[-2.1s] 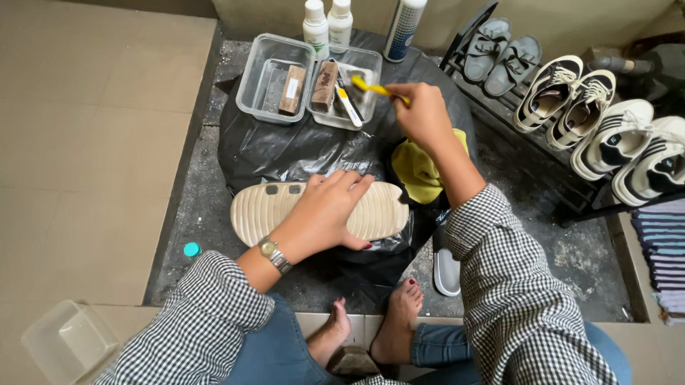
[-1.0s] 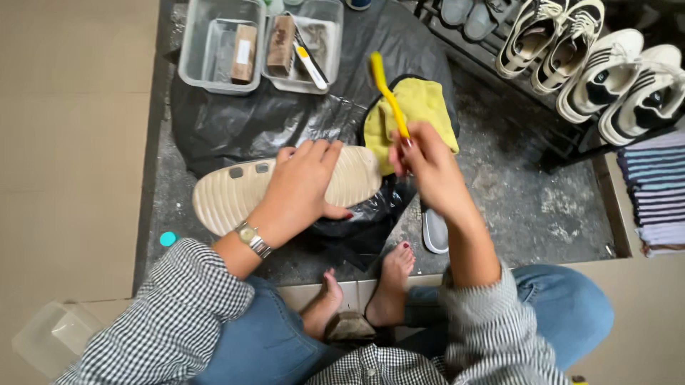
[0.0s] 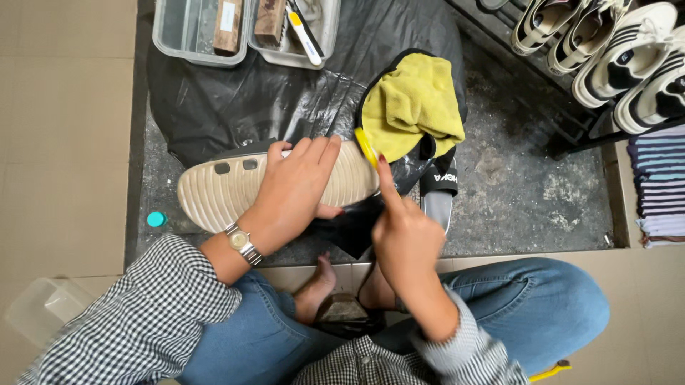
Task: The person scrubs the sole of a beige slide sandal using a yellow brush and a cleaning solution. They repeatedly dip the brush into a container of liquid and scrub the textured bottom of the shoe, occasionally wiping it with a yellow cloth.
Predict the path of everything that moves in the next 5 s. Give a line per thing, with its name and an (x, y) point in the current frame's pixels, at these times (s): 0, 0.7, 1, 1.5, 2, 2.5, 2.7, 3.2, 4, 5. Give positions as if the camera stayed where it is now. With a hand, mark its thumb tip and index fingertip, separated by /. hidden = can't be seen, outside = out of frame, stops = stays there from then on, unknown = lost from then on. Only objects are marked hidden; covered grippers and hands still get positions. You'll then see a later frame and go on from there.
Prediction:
yellow brush: (375, 161) (382, 193) (370, 162) (379, 181) (383, 192) (379, 182) (363, 155) (372, 172) (374, 170) (380, 168)
right hand: (395, 205)/(377, 161) (402, 239)/(387, 200) (396, 205)/(373, 164) (404, 230)/(383, 185) (403, 237)/(386, 196) (403, 226)/(382, 186) (389, 198)/(367, 156) (393, 216)/(373, 173) (385, 212)/(376, 172) (391, 207)/(385, 167)

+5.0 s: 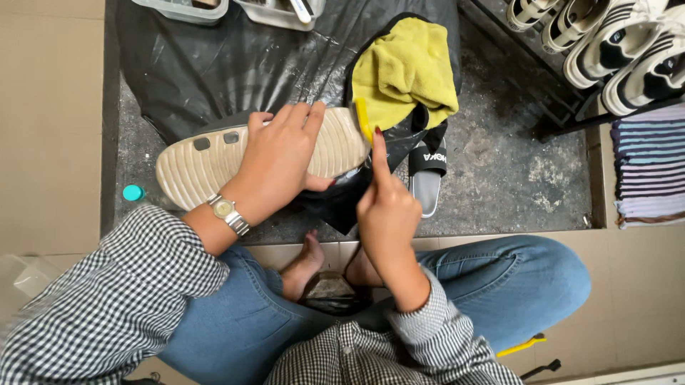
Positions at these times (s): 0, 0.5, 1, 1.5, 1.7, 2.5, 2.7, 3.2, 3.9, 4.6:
beige slide sandal: (263, 155) (263, 156) (263, 156) (262, 159) (262, 159) (260, 166) (260, 160) (245, 150) (242, 141) (245, 146)
yellow brush: (369, 137) (374, 132) (370, 131) (360, 134) (375, 187) (460, 168) (454, 143) outside outside (359, 121)
left hand: (329, 189)/(319, 108) (327, 187)/(318, 106) (326, 189)/(318, 108) (327, 191)/(318, 109) (325, 194)/(319, 111) (325, 200)/(326, 111) (324, 197)/(319, 104) (314, 182)/(317, 92) (304, 183)/(301, 73) (306, 182)/(296, 94)
right hand: (380, 179)/(375, 135) (382, 174)/(378, 132) (383, 172)/(374, 130) (373, 182)/(364, 138) (384, 231)/(383, 196) (457, 199)/(468, 159) (450, 175)/(463, 132) outside outside (381, 174)/(367, 125)

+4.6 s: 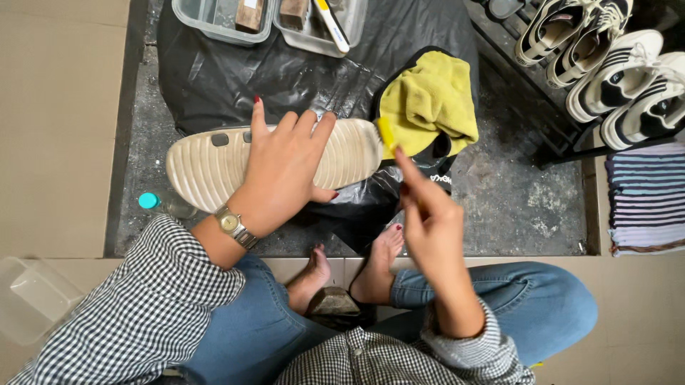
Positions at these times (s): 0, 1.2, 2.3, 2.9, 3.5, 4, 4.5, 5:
yellow brush: (392, 148) (358, 128) (372, 171) (353, 118) (371, 159) (375, 170) (372, 160) (372, 158)
right hand: (409, 198)/(401, 153) (378, 175)/(355, 130) (391, 222)/(371, 179) (370, 165)/(349, 124) (392, 208)/(372, 166) (395, 219)/(375, 181) (393, 207)/(372, 168) (392, 205)/(371, 164)

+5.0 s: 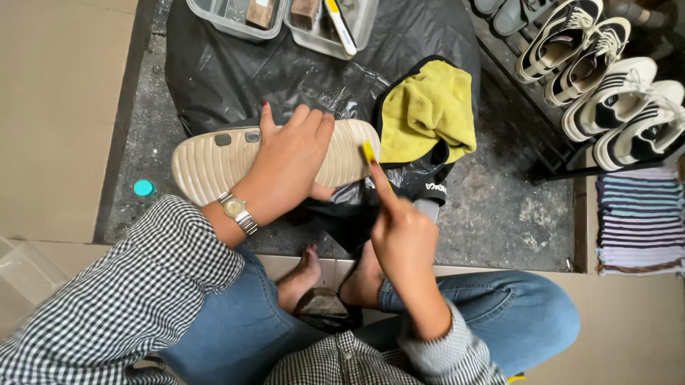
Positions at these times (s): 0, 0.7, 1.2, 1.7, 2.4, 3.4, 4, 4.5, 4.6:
yellow brush: (371, 160) (363, 128) (377, 147) (387, 166) (381, 133) (360, 128) (363, 131) (366, 132) (383, 173)
right hand: (388, 209)/(370, 166) (378, 177)/(361, 136) (389, 197)/(376, 156) (395, 212)/(385, 168) (387, 178)/(377, 140) (374, 176)/(358, 136) (380, 181)/(363, 140) (385, 179)/(367, 140) (401, 218)/(383, 180)

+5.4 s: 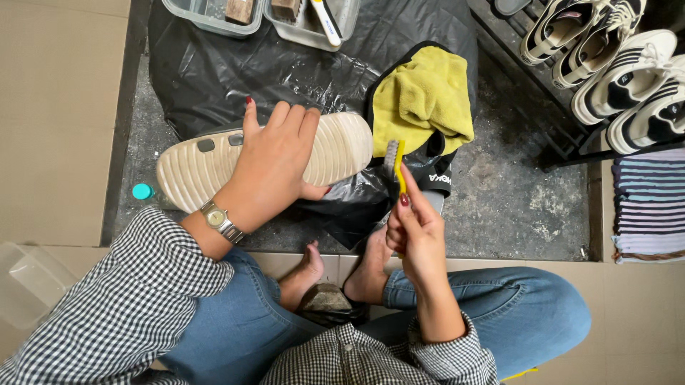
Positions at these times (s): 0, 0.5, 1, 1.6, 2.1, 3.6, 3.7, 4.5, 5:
yellow brush: (401, 182) outside outside outside outside outside outside (392, 127) (361, 174)
left hand: (318, 194)/(314, 115) (329, 193)/(314, 116) (332, 190)/(314, 118) (332, 191)/(314, 112) (331, 189)/(314, 112) (332, 188)/(313, 112) (331, 188)/(313, 111) (320, 191)/(315, 111) (322, 193)/(315, 111)
right hand: (402, 198)/(404, 165) (389, 12)/(378, 15) outside outside outside outside outside (389, 150)/(392, 115) (360, 185)/(357, 141)

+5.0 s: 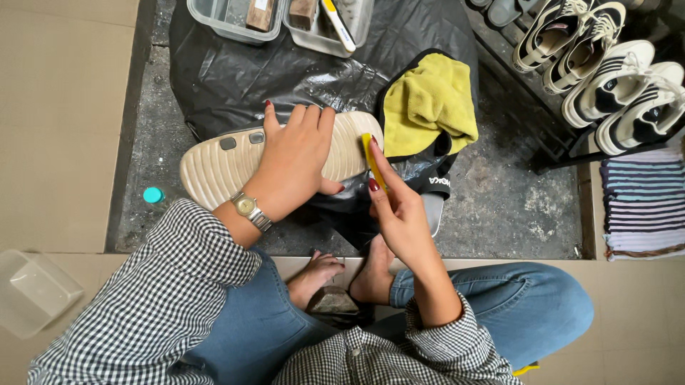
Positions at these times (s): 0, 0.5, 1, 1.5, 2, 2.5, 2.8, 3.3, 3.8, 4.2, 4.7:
yellow brush: (377, 172) (365, 149) (364, 151) (367, 171) (362, 133) (362, 137) (363, 172) (362, 156) (365, 147) (360, 166) (361, 157)
right hand: (375, 182)/(372, 140) (367, 170)/(363, 122) (368, 168)/(362, 128) (368, 188)/(371, 148) (366, 144)/(365, 107) (367, 154)/(363, 114) (366, 193)/(362, 148) (366, 179)/(359, 136) (366, 165)/(364, 123) (360, 185)/(358, 142) (364, 173)/(366, 131)

